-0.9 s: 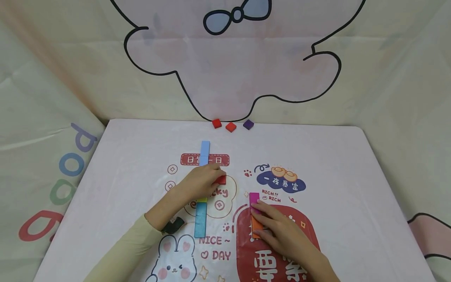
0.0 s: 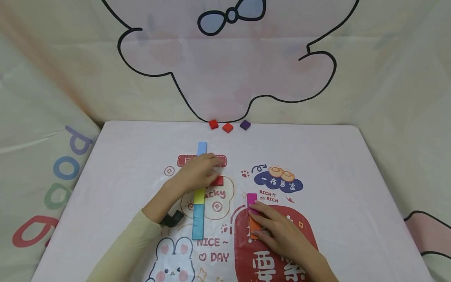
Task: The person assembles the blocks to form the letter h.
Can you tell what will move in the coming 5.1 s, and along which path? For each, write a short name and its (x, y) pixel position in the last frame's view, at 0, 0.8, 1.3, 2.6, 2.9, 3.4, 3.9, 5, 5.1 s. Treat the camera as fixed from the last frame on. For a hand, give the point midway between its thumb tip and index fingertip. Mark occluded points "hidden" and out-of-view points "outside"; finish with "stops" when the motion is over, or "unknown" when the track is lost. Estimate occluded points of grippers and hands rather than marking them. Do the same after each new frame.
red square block: (214, 124) (214, 124) (214, 124) (215, 126) (214, 127) (211, 128) (215, 138) (232, 176) (231, 177)
left hand: (225, 170) (219, 141) (220, 129) (217, 129) (216, 129) (215, 129) (221, 139) (240, 177) (239, 178)

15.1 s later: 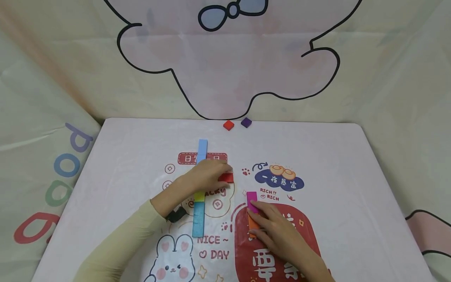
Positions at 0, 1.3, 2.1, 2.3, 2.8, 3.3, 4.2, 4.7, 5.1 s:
orange-red square block: (228, 125) (228, 125) (231, 126) (232, 127) (230, 129) (228, 131) (236, 149) (240, 168) (239, 174)
left hand: (235, 180) (231, 137) (236, 126) (237, 127) (235, 130) (233, 132) (242, 150) (248, 168) (247, 175)

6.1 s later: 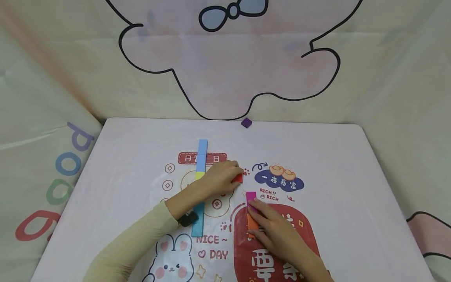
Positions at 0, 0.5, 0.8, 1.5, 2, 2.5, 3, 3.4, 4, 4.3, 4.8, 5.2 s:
left hand: (246, 179) (246, 181) (246, 181) (246, 181) (246, 181) (246, 181) (246, 180) (246, 180) (246, 173) (246, 153) (246, 132) (245, 129)

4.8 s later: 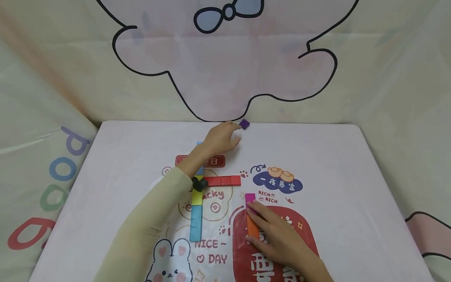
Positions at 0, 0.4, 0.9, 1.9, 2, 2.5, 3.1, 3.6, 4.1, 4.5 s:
dark purple square block: (245, 125) (245, 125) (245, 125) (246, 126) (246, 127) (244, 132) (249, 149) (254, 171) (252, 181) (250, 184)
left hand: (244, 133) (243, 131) (248, 126) (250, 128) (248, 129) (246, 133) (256, 151) (261, 174) (259, 182) (255, 185)

